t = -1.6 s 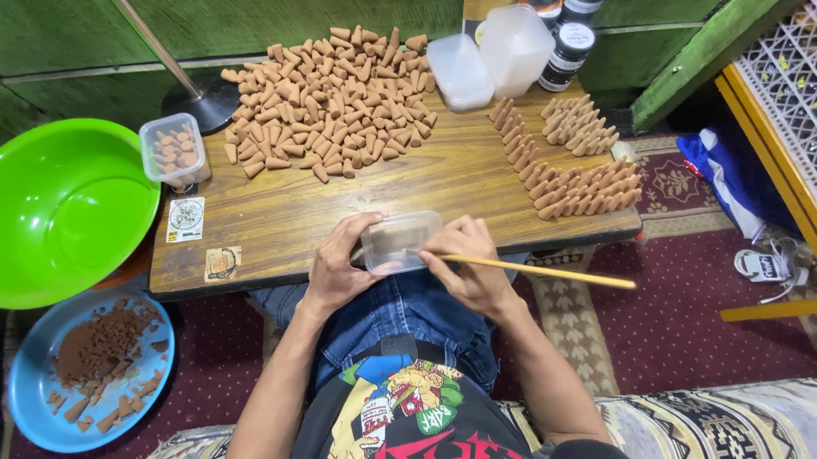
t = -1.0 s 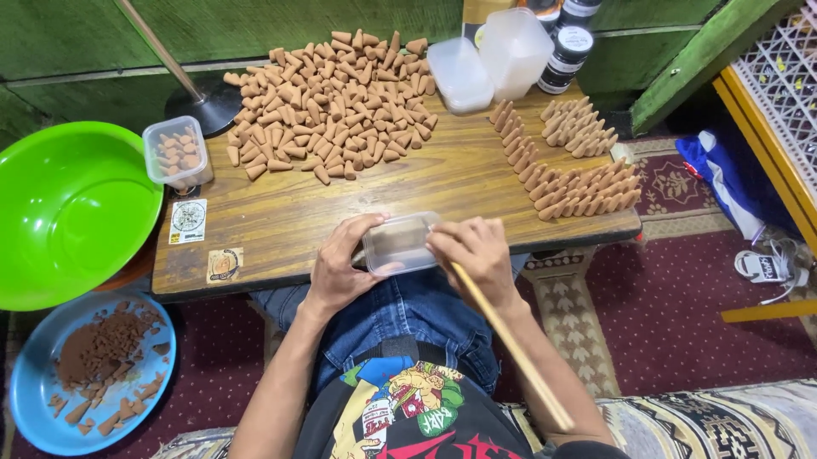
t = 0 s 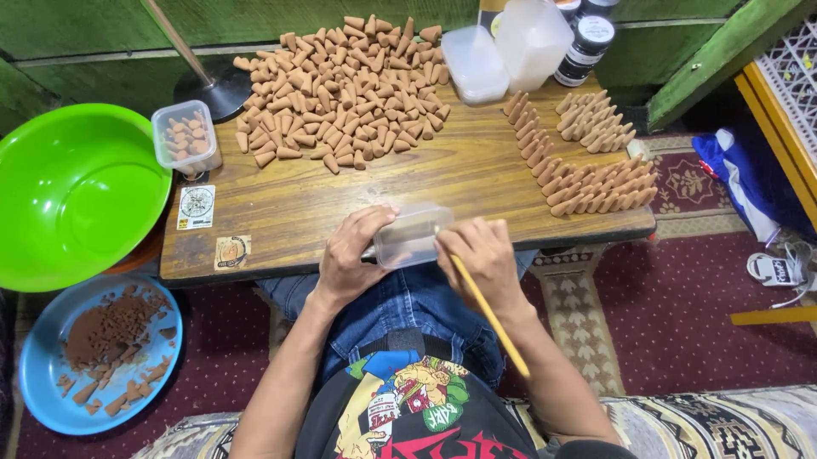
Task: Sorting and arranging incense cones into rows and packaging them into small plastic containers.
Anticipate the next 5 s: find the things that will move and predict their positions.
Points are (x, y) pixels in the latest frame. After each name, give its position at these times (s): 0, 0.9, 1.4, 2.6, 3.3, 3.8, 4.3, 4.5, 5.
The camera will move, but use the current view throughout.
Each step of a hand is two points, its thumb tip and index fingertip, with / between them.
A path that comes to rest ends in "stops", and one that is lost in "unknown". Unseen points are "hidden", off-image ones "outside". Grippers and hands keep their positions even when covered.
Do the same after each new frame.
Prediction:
small empty clear plastic container: (412, 236) (413, 235) (412, 236) (414, 226) (415, 226) (414, 223) (411, 225) (412, 223) (412, 217)
long wooden-handled paintbrush: (481, 301) (498, 289) (524, 293) (510, 291) (498, 287) (495, 292) (538, 287) (488, 303) (491, 288)
left hand: (410, 246)/(396, 214) (409, 246)/(396, 214) (409, 248)/(397, 214) (391, 236)/(403, 214) stops
right hand: (435, 240)/(438, 238) (434, 241)/(437, 240) (430, 242)/(434, 243) (408, 250)/(407, 246) (406, 248)/(406, 246) (413, 242)/(412, 240) (438, 231)/(440, 230) (424, 235)/(426, 232) (402, 250)/(399, 244)

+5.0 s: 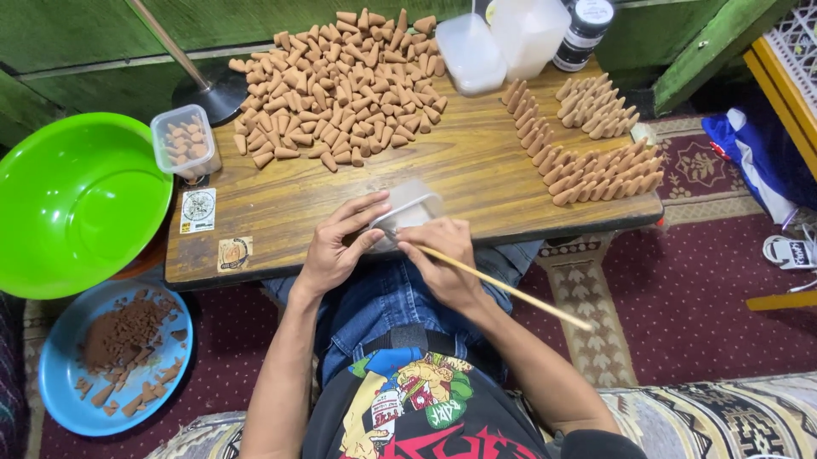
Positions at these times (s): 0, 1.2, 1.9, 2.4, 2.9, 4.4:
long wooden-handled paintbrush: (489, 279) (521, 275) (541, 253) (502, 280) (492, 288) (517, 285)
right hand: (398, 243)/(394, 238) (442, 227)/(440, 225) (443, 221)/(443, 221) (405, 248)/(403, 248) (424, 224)/(423, 221) (434, 224)/(431, 221)

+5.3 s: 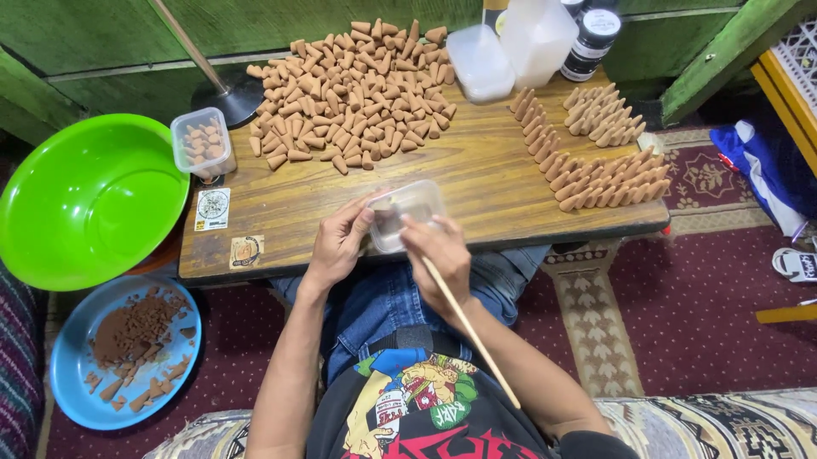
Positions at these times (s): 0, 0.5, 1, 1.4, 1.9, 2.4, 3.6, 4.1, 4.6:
small empty clear plastic container: (406, 214) (405, 221) (402, 226) (400, 228) (400, 229) (400, 232) (406, 234) (406, 234) (408, 224)
long wooden-handled paintbrush: (456, 306) (472, 315) (473, 332) (451, 312) (510, 318) (485, 315) (455, 325) (506, 303) (473, 327)
left hand: (372, 213)/(386, 196) (369, 206)/(387, 198) (367, 207)/(389, 202) (369, 205)/(391, 205) (369, 204)/(385, 211) (370, 206)/(388, 206) (371, 220)/(390, 215) (371, 218)/(390, 206) (381, 223)/(394, 202)
right hand: (404, 238)/(399, 234) (406, 238)/(402, 234) (397, 252)/(394, 245) (390, 248)/(387, 245) (439, 231)/(437, 230) (410, 248)/(405, 243) (397, 251)/(389, 247) (403, 259)/(398, 262) (433, 229)/(431, 234)

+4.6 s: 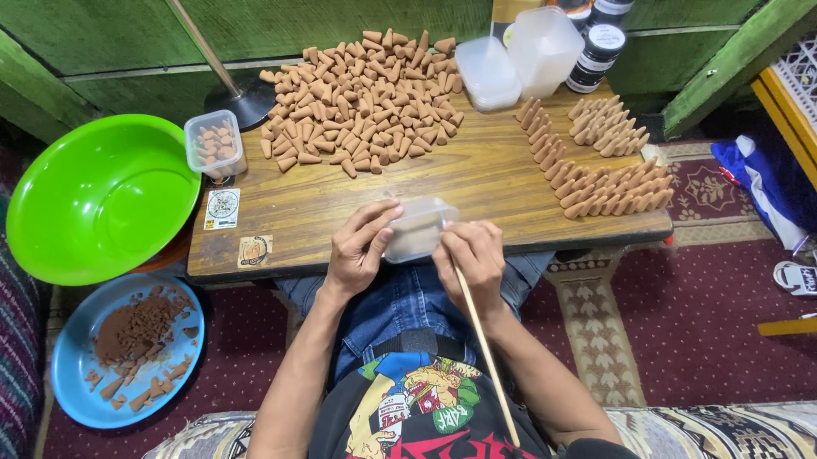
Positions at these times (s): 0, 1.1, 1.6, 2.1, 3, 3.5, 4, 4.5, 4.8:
long wooden-handled paintbrush: (480, 331) (505, 296) (483, 310) (524, 301) (494, 304) (534, 304) (526, 321) (543, 295) (507, 298)
right hand: (441, 234)/(439, 239) (432, 246)/(429, 246) (427, 247)/(427, 248) (448, 240)/(448, 241) (417, 253)/(414, 252) (458, 244)/(457, 244) (443, 248)/(442, 248) (440, 254)/(438, 253) (433, 245)/(432, 244)

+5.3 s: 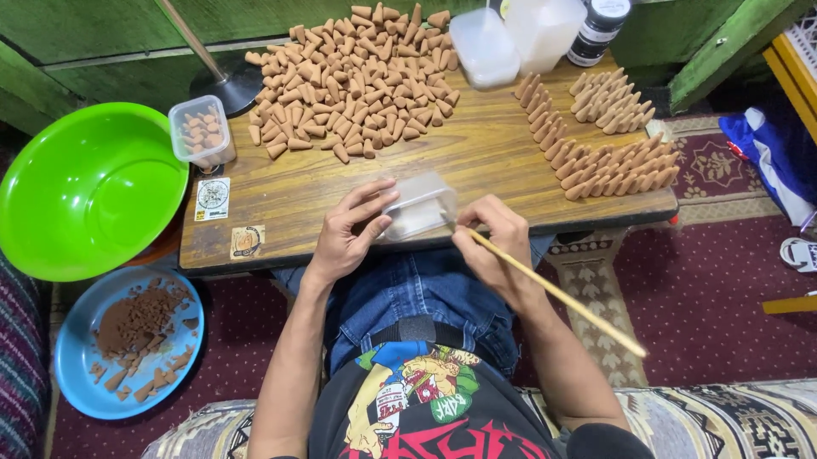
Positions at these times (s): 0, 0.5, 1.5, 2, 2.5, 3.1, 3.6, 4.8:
long wooden-handled paintbrush: (541, 280) (525, 302) (481, 306) (511, 291) (557, 271) (480, 312) (539, 280) (517, 283)
right hand: (460, 227)/(457, 227) (444, 233)/(442, 234) (413, 247)/(410, 247) (439, 234)/(438, 232) (455, 236)/(456, 231) (413, 253)/(414, 256) (467, 235)/(466, 236) (456, 226)/(456, 228)

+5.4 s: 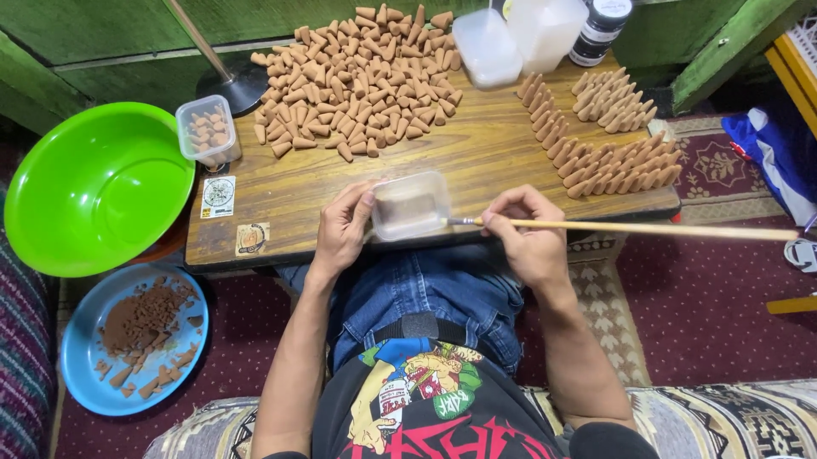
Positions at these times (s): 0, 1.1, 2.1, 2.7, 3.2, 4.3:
small empty clear plastic container: (410, 207) (413, 229) (419, 231) (620, 240) (657, 300) (533, 253)
long wooden-handled paintbrush: (618, 228) (457, 190) (441, 220) (628, 209) (648, 298) (648, 298)
left hand: (373, 195)/(386, 184) (393, 240)/(395, 184) (388, 207)/(407, 195) (604, 201)/(621, 195) (655, 268)/(663, 267) (515, 312)/(544, 201)
right hand: (484, 213)/(491, 211) (445, 226)/(450, 226) (443, 248)/(452, 255) (681, 224)/(678, 232) (792, 274)/(778, 281) (556, 231)/(552, 227)

